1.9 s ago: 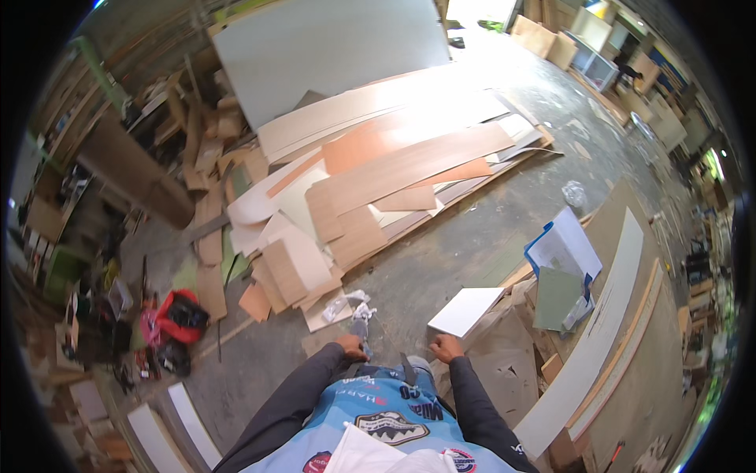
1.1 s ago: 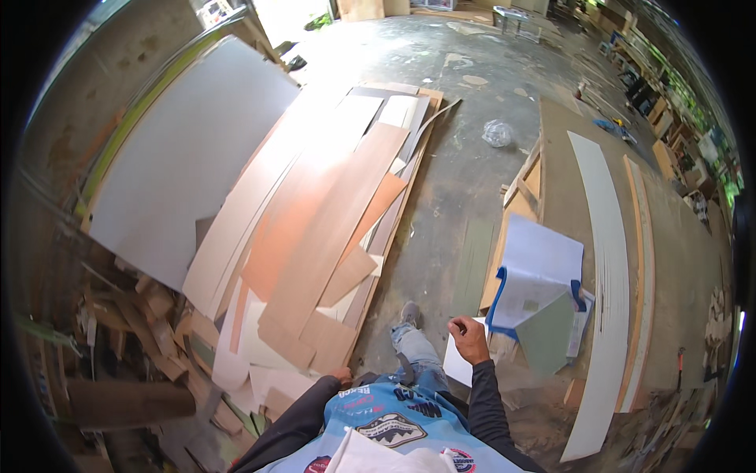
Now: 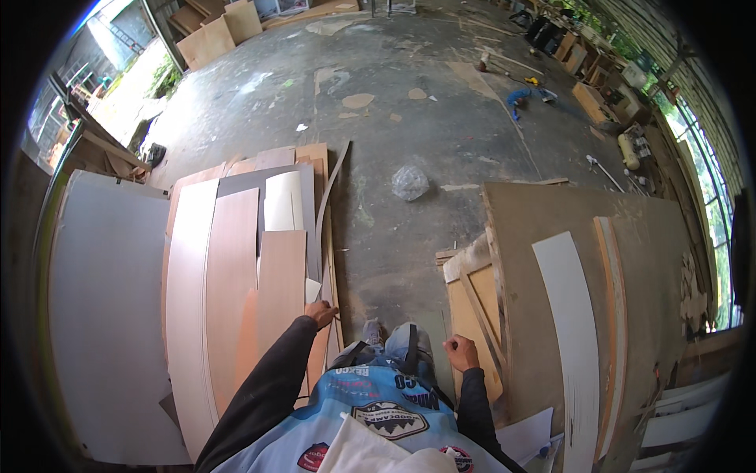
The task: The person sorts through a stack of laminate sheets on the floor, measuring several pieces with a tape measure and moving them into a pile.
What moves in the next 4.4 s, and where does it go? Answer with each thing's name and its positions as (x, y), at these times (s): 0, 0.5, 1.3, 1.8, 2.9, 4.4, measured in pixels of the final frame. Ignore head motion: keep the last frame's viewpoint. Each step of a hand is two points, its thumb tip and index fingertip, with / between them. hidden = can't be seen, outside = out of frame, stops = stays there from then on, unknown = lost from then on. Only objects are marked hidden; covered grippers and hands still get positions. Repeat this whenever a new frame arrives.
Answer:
black tape measure: hidden hidden hidden (293, 67) (202, 104) (203, 186)
long off-white laminate strips: (189, 302) (189, 302) (189, 302) (189, 302) (189, 302) (213, 273)
left hand: (339, 310)/(330, 316) (316, 269)/(310, 278) (306, 131)/(305, 141) (298, 63)/(286, 76) (208, 127)/(212, 128) (224, 201)/(229, 201)
right hand: (445, 343)/(449, 345) (438, 231)/(439, 235) (331, 80)/(334, 83) (303, 65)/(291, 65) (205, 102)/(203, 107) (198, 192)/(201, 193)

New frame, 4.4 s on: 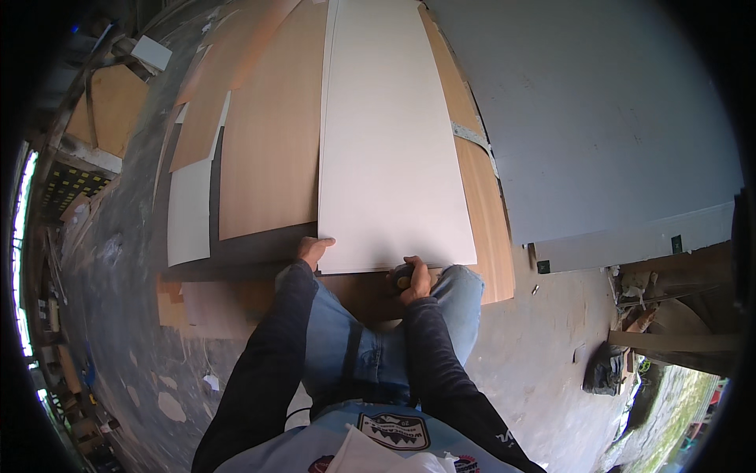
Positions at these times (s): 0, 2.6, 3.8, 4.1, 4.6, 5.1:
black tape measure: (400, 278) hidden (385, 194) (346, 148) (356, 143) (330, 175)
wide cream laminate sheet: hidden hidden (278, 98) (288, 103) (295, 107) (256, 102)
long off-white laminate strips: (387, 142) (393, 98) (385, 39) (414, 84) (407, 76) (403, 62)
wide wood-grain laminate sheet: (274, 148) (269, 110) (287, 43) (283, 55) (284, 64) (280, 49)
left hand: (333, 240)/(328, 245) (298, 166)/(319, 145) (349, 52)/(352, 54) (373, 84)/(373, 85) (374, 90)/(373, 89) (381, 71)/(385, 68)
right hand: (408, 258)/(406, 262) (423, 178)/(408, 177) (386, 172)/(376, 175) (367, 143)/(363, 145) (365, 142)/(367, 143) (322, 155)/(334, 156)

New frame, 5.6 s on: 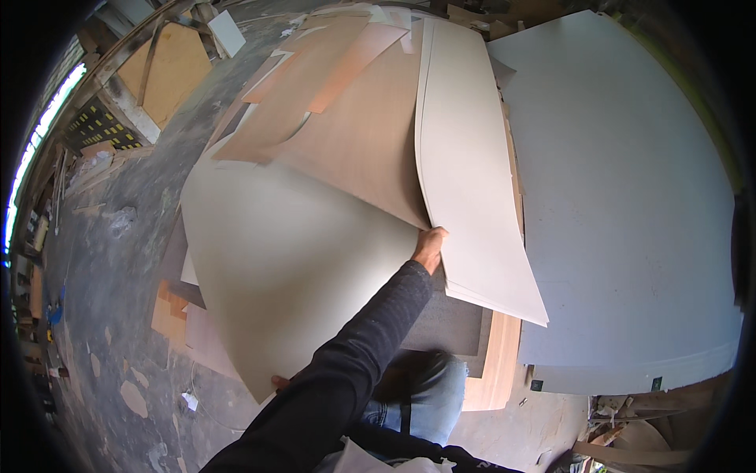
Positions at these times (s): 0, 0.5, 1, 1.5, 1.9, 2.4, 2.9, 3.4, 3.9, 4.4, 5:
black tape measure: (347, 327) (300, 416) (300, 421) (395, 417) outside hidden hidden hidden hidden (251, 382) (283, 443)
wide cream laminate sheet: (301, 260) (253, 298) (273, 309) (275, 332) hidden hidden hidden hidden outside (317, 244) (326, 247)
long off-white laminate strips: (467, 171) (443, 40) stops
wide wood-grain laminate sheet: (369, 148) (373, 67) stops
left hand: (445, 233)/(448, 231) (369, 269)/(364, 265) (212, 322)/(215, 309) (169, 307)/(170, 289) unknown
right hand: (303, 364)/(309, 369) (290, 396)/(291, 402) (287, 400)/(285, 403) (415, 373)/(396, 372) outside unknown

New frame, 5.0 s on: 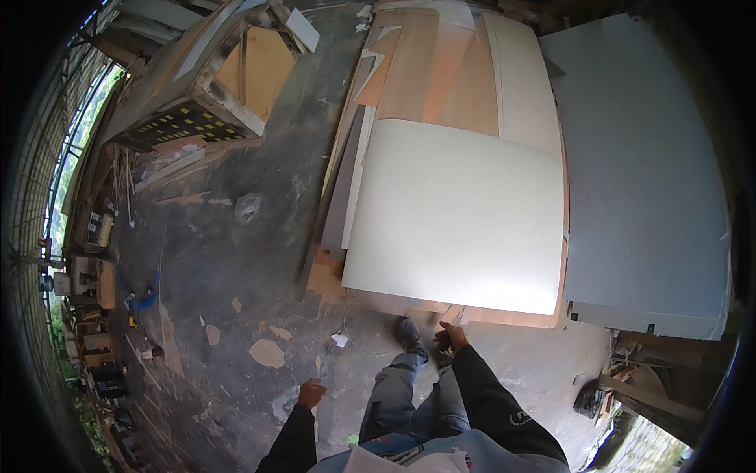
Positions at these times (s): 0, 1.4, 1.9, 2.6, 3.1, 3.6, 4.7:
black tape measure: (443, 341) (365, 346) (378, 376) (398, 382) (387, 471) (404, 306) (394, 328)
left hand: (324, 389)/(321, 383) (356, 344)/(363, 340) (369, 371)/(376, 362) (376, 276)/(370, 277) (346, 163)/(343, 169) (312, 366)/(304, 346) (306, 363)/(297, 345)
right hand: (442, 321)/(437, 334) (359, 356)/(367, 335) (384, 365)/(381, 361) (398, 380)/(397, 371) (382, 466)/(382, 466) (406, 299)/(404, 305) (393, 323)/(395, 324)

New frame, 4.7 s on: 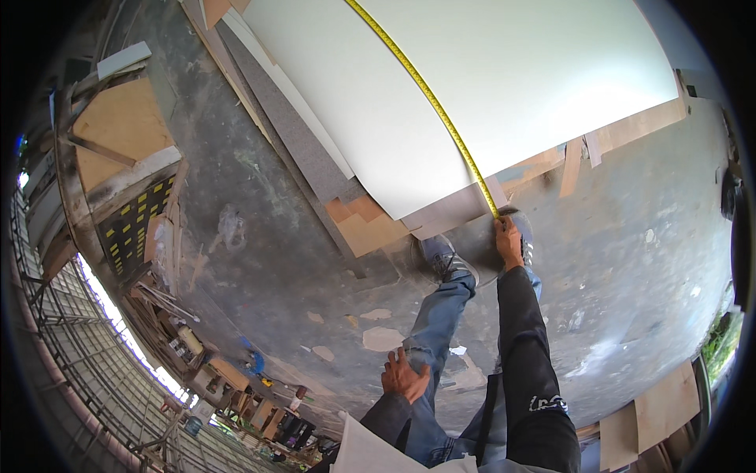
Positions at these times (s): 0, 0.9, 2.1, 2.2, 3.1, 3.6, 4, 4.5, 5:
black tape measure: (502, 225) (498, 220) (621, 273) (629, 288) (428, 332) (305, 258) (213, 201) hidden hidden
left hand: (424, 368)/(398, 349) (425, 369)/(400, 352) (435, 305)/(419, 289) (433, 296)/(421, 279) (251, 331)/(253, 324) (182, 277)/(188, 271) (138, 221)/(143, 217) (138, 142)/(144, 143) (118, 128)/(125, 128)
right hand: (496, 220)/(499, 217) (492, 216)/(497, 214) (606, 272)/(611, 264) (617, 290)/(620, 285) (407, 334)/(430, 329) (288, 261)/(310, 258) (199, 211)/(223, 201) (192, 175)/(205, 172) (105, 95)/(115, 91)

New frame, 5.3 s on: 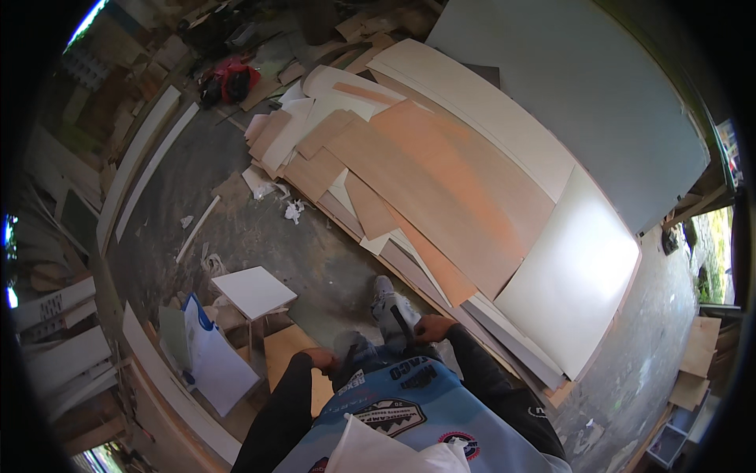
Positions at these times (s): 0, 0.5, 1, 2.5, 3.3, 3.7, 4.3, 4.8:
black tape measure: hidden (435, 310) hidden (459, 303) (459, 305) (453, 310) (438, 326) (425, 355)
long cream laminate sheet: hidden (399, 235) (399, 235) (445, 253) (441, 247) (434, 247) (416, 247) (391, 245)
small angled wood-grain laminate piece: (370, 209) (370, 209) (362, 210) (394, 196) (391, 196) (391, 197) (388, 189) (383, 176)
orange laminate sheet: (443, 160) (443, 160) (454, 168) (452, 138) stops
left hand: (332, 369)/(335, 372) (349, 234)/(350, 236) (362, 216)/(342, 214) (369, 194)/(374, 197) (383, 221)/(383, 222) (395, 235)/(391, 231) (379, 237)/(374, 235) (356, 250)/(350, 247)
right hand: (414, 339)/(420, 337) (441, 298)/(439, 300) (450, 307)/(461, 318) (469, 293)/(470, 298) (466, 295)/(464, 298) (459, 299)/(458, 302) (445, 312)/(442, 315) (432, 338)/(428, 341)

